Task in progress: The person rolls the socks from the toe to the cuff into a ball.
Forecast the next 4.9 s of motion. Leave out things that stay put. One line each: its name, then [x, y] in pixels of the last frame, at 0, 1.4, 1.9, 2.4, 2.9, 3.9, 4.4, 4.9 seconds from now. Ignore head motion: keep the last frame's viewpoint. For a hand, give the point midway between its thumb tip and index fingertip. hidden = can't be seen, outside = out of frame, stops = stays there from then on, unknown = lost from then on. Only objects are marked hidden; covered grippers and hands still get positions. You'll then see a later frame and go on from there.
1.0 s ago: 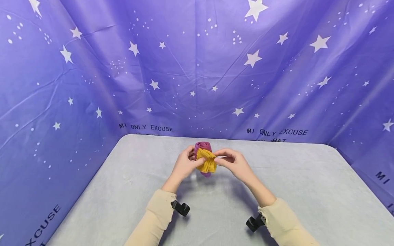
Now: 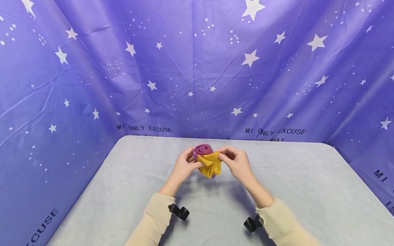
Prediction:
left hand: [206, 156] [215, 164] [211, 164] [207, 159] [207, 158] [207, 154] [205, 154] [203, 152]
right hand: [220, 154] [222, 157] [222, 163] [213, 165] [212, 163] [220, 157] [221, 168] [219, 167]

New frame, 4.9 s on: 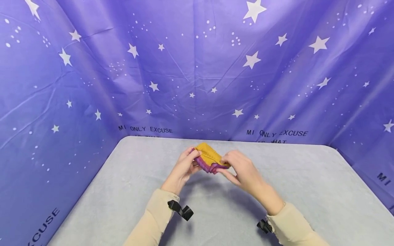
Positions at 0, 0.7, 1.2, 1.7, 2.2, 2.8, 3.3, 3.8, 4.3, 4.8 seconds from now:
left hand: [204, 153] [208, 149] [210, 150] [207, 149] [212, 152] [205, 152] [210, 156] [204, 154] [210, 158] [207, 151]
right hand: [220, 168] [221, 158] [221, 157] [217, 163] [222, 159] [217, 161] [220, 156] [213, 164] [220, 157] [219, 160]

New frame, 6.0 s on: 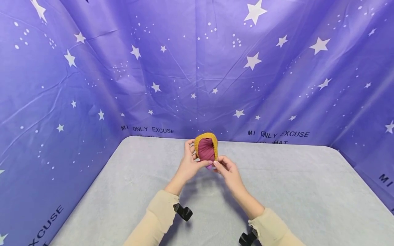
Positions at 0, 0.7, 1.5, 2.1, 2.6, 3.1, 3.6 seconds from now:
purple socks with yellow cuffs: [206, 150] [204, 151] [206, 155] [212, 158] [210, 161] [213, 160] [219, 160]
left hand: [207, 151] [207, 149] [206, 153] [210, 157] [208, 159] [208, 156] [217, 158]
right hand: [216, 163] [214, 165] [220, 164] [224, 160] [220, 164] [225, 162] [230, 161]

